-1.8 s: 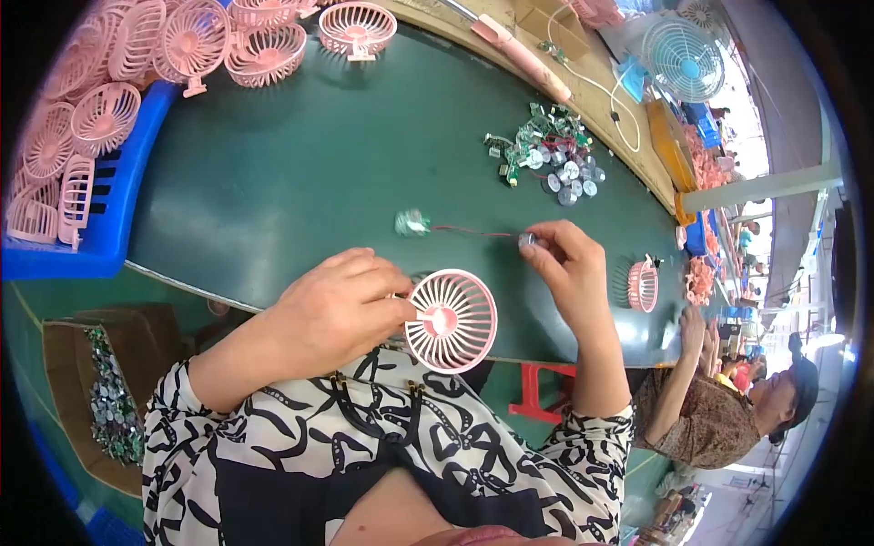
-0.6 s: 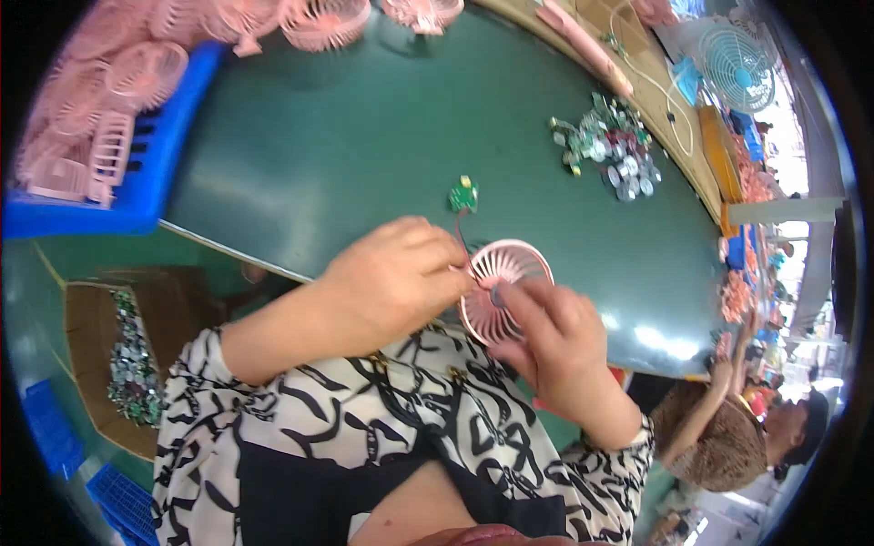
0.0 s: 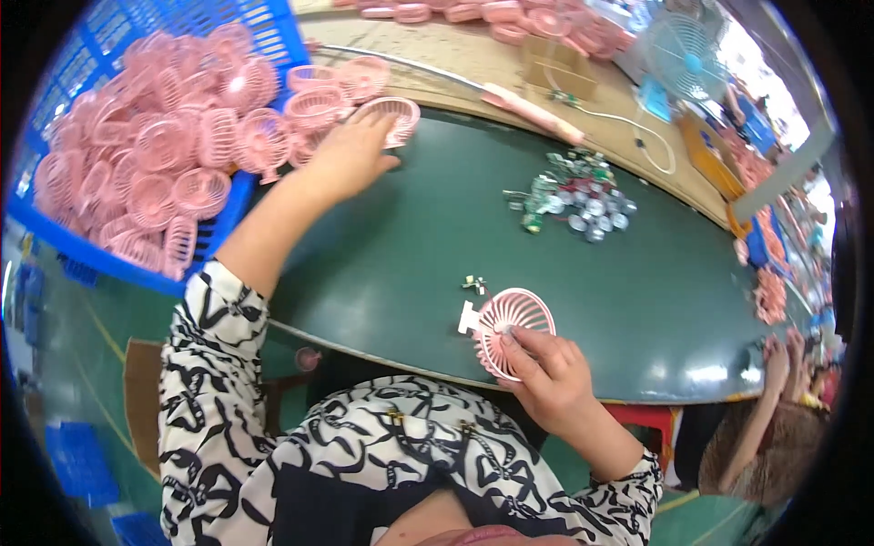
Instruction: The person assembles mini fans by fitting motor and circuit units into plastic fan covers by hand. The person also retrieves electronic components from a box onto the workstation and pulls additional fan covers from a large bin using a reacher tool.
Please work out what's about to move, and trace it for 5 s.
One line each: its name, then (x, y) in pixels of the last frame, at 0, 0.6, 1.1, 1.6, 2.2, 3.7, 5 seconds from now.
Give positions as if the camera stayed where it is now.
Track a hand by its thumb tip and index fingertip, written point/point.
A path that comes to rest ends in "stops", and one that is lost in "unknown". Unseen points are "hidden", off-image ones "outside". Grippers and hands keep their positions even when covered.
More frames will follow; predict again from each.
pink fan cover: (513, 333) (680, 291) (680, 291) (680, 291) (680, 291) (680, 291) hidden
pink fan cover: (391, 120) (481, 288) (480, 304) (480, 338) (460, 292) (462, 329) (632, 266)
pink fan cover: (309, 145) (309, 145) (309, 145) (309, 145) (309, 145) (309, 145) (324, 153)
motor with wired circuit board: (507, 334) (680, 271) (680, 271) (680, 271) (680, 271) hidden hidden
motor with wired circuit board: hidden hidden hidden (563, 265) (573, 278) (458, 330) (632, 266)
motor with wired circuit board: hidden hidden hidden (606, 271) (564, 278) stops
left hand: (388, 162)/(390, 126) (428, 312)/(444, 298) (423, 337)/(436, 311) (419, 341)/(438, 327) (406, 317)/(420, 301) (413, 336)/(425, 323) (315, 210)/(318, 175)
right hand: (507, 379)/(504, 340) (635, 268)/(645, 238) (598, 192)/(600, 201) (543, 267)/(548, 266) (570, 294)/(575, 269) (476, 349)/(454, 322) (614, 304)/(624, 273)

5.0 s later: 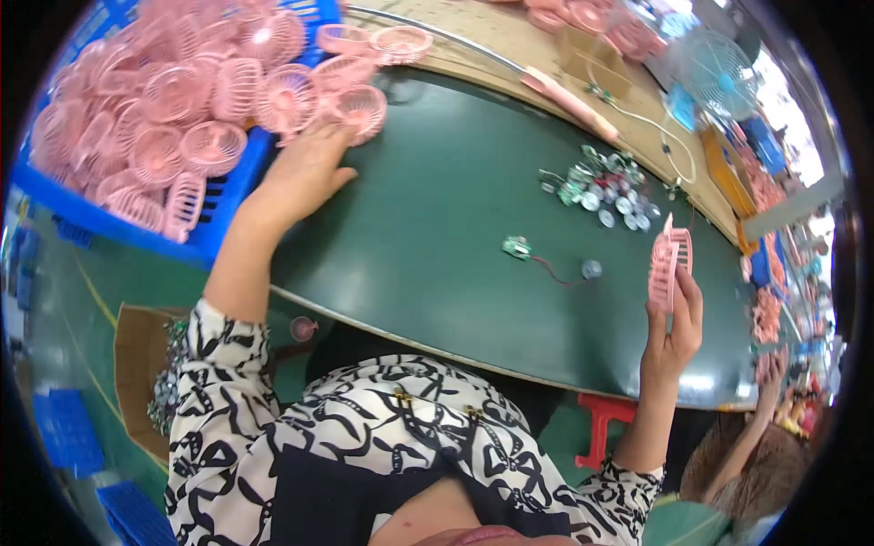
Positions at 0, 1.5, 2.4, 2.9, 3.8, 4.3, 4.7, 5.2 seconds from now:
pink fan cover: (669, 269) (654, 282) (654, 282) (654, 282) (654, 282) (654, 282) (654, 282) hidden
pink fan cover: (355, 112) (461, 290) (513, 321) (509, 323) (510, 314) (673, 303) (694, 305) (694, 305)
pink fan cover: (288, 98) (288, 98) (288, 98) (288, 98) (315, 134) (408, 167) (508, 316) (526, 315)
motor with wired circuit board: (591, 270) (605, 298) (505, 321) (504, 323) (507, 313) (675, 302) (697, 301) (697, 301)
left hand: (348, 172)/(355, 134) (408, 278)/(436, 261) (444, 321)/(454, 305) (442, 318)/(454, 301) (321, 171)/(320, 142) (415, 204)/(432, 200) (496, 324)/(519, 303) (490, 324)/(516, 302)
right hand: (648, 303)/(661, 275) (594, 295)/(606, 292) (504, 330)/(482, 303) (496, 328)/(483, 302) (510, 365)/(513, 319) (673, 316)/(692, 295) (670, 229)/(676, 215) (671, 171)/(667, 171)

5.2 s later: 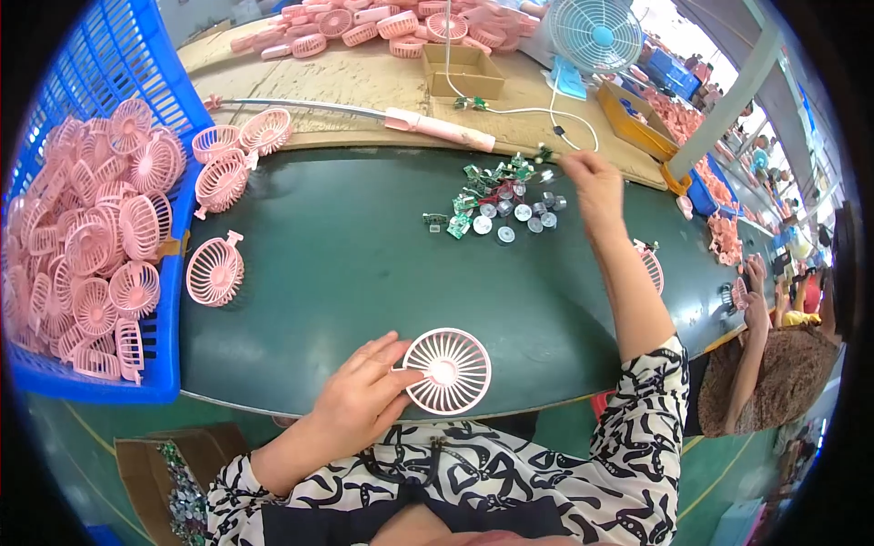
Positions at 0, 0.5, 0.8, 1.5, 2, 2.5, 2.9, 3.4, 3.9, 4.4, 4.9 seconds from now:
pink fan cover: (445, 371) (454, 397) (451, 392) (455, 400) (460, 383) (461, 384) (465, 383) (547, 308) (640, 269) stops
pink fan cover: (214, 270) (214, 270) (214, 270) (214, 270) (214, 270) (214, 270) (214, 270) (214, 270) (337, 329) (393, 356) (429, 376)
motor with wired circuit board: (553, 158) (497, 310) (500, 309) (512, 326) (480, 376) (473, 382) (472, 377) (546, 310) (581, 313) (613, 315) (643, 317)
motor with wired circuit board: hidden hidden hidden hidden hidden hidden hidden hidden (531, 214) (565, 213) (477, 325)
left hand: (403, 400)/(416, 376) (397, 410)/(410, 397) (397, 406)/(401, 395) (393, 417)/(401, 401) (396, 405)/(400, 394) (392, 404)/(399, 392) (392, 402)/(398, 391) (235, 329)/(224, 294) (314, 375)/(313, 351) (346, 383)/(355, 363) (376, 406)/(395, 390)
right hand: (559, 163)/(556, 163) (471, 332)/(469, 301) (481, 341)/(478, 309) (480, 351)/(470, 320) (441, 398)/(432, 377) (437, 405)/(420, 387) (443, 433)/(421, 399) (523, 357)/(521, 330) (532, 242)/(532, 215) (573, 184)/(565, 190) (478, 344)/(473, 325)

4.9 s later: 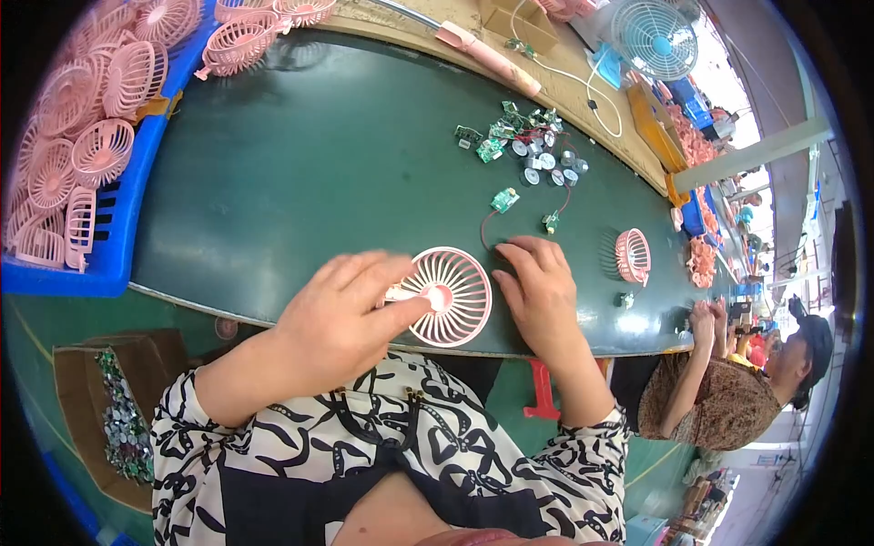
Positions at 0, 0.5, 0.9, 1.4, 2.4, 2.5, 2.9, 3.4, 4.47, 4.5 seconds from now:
pink fan cover: (445, 296) (443, 306) (440, 310) (433, 308) (442, 325) (448, 324) (460, 320) (622, 277) (630, 278) (630, 278)
pink fan cover: (240, 42) (240, 42) (240, 42) (240, 42) (240, 42) (240, 42) (236, 35) (385, 224) (393, 263) (402, 275)
motor with wired circuit board: (508, 251) (520, 270) (529, 274) (481, 294) (438, 317) (440, 317) (441, 312) (613, 275) (598, 237) (598, 237)
motor with wired circuit board: (569, 177) (569, 177) (569, 177) (569, 177) (569, 177) (569, 177) (569, 177) (569, 177) (525, 235) (523, 242)
left hand: (381, 321)/(418, 303) (381, 320)/(406, 301) (384, 324)/(402, 306) (380, 318)/(397, 302) (371, 329)/(385, 305) (311, 263)/(325, 227) (237, 62)/(235, 44) (355, 250)/(365, 242) (330, 304)/(342, 280) (338, 309)/(351, 289)
right hand: (500, 274)/(504, 250) (513, 282)/(522, 254) (523, 273)/(530, 259) (465, 309)/(477, 286) (439, 374)/(427, 330) (446, 372)/(431, 331) (459, 370)/(456, 335) (600, 301)/(617, 276) (522, 254)/(528, 225) (519, 255)/(526, 228)

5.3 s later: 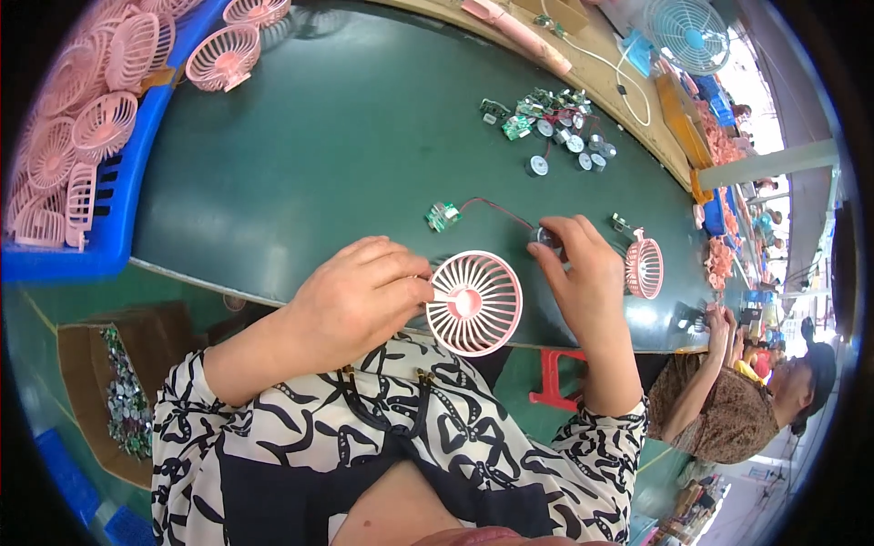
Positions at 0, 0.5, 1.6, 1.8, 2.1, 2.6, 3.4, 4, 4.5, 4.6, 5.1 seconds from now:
pink fan cover: (474, 303) (461, 301) (522, 276) (602, 259) (643, 267) stops
pink fan cover: (224, 57) (224, 57) (258, 85) (328, 138) (459, 275) (463, 295) (461, 319) (458, 281) (458, 282) (458, 280) (465, 286)
motor with wired circuit board: (545, 239) (467, 298) (498, 277) (588, 260) (634, 200) stops
motor with wired circuit board: hidden hidden hidden hidden hidden (611, 120) (500, 214) (448, 280) (437, 283) (436, 278) (456, 300)
left hand: (409, 311)/(423, 292) (401, 304)/(417, 287) (282, 137)/(269, 109) (330, 214)/(327, 185) (397, 282)/(410, 265) (387, 298)/(399, 276) (391, 325)/(400, 303) (387, 287)/(394, 269) (382, 289)/(392, 270) (382, 286)/(390, 267) (309, 197)/(313, 185)
right hand: (527, 253)/(541, 230) (451, 311)/(455, 290) (515, 328)/(524, 286) (579, 295)/(600, 267) (597, 230)/(612, 198) (608, 112)/(605, 113) (522, 231)/(532, 201) (446, 297)/(448, 269) (440, 298)/(433, 275) (438, 298)/(428, 270) (464, 356)/(447, 311)

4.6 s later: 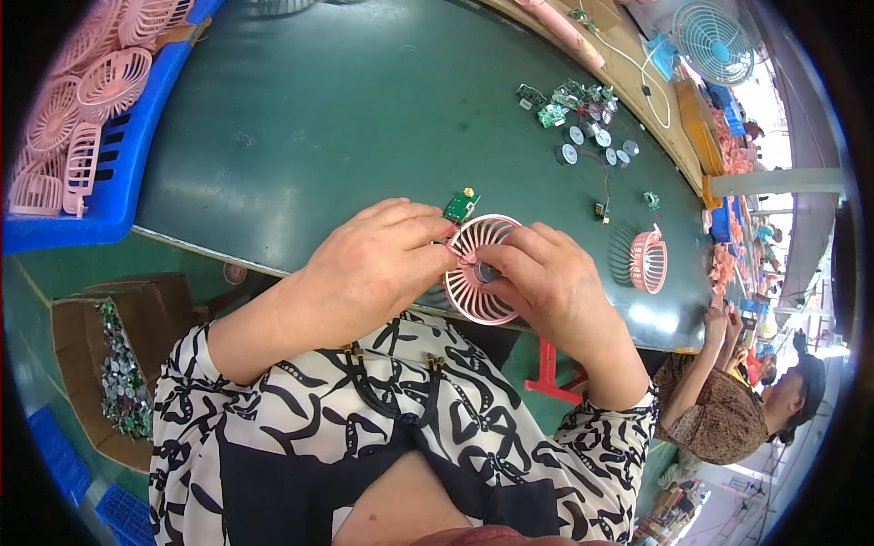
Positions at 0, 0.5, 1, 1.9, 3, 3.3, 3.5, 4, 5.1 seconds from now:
pink fan cover: (488, 269) (485, 268) (478, 247) (650, 267) stops
pink fan cover: outside outside outside (461, 227) (501, 296) (487, 284) (485, 282) (485, 284) (522, 311)
motor with wired circuit board: (488, 270) (509, 294) (555, 282) hidden hidden hidden hidden hidden hidden
motor with wired circuit board: (568, 154) (568, 154) (568, 154) (568, 154) (566, 192) (512, 262) (491, 277) (481, 281) (491, 282)
left hand: (432, 276)/(446, 258) (392, 179)/(403, 166) outside (443, 251)/(442, 191) (438, 301)/(462, 280) (429, 290)/(450, 271) (429, 290)/(445, 270) (429, 292)/(444, 275) unknown
right hand: (487, 290)/(482, 262) (507, 349)/(505, 306) (546, 328)/(565, 298) (621, 223)/(628, 201) (563, 207)/(574, 182) (510, 284)/(516, 255) (493, 296)/(491, 269) (481, 296)/(478, 270) (500, 368)/(509, 333)

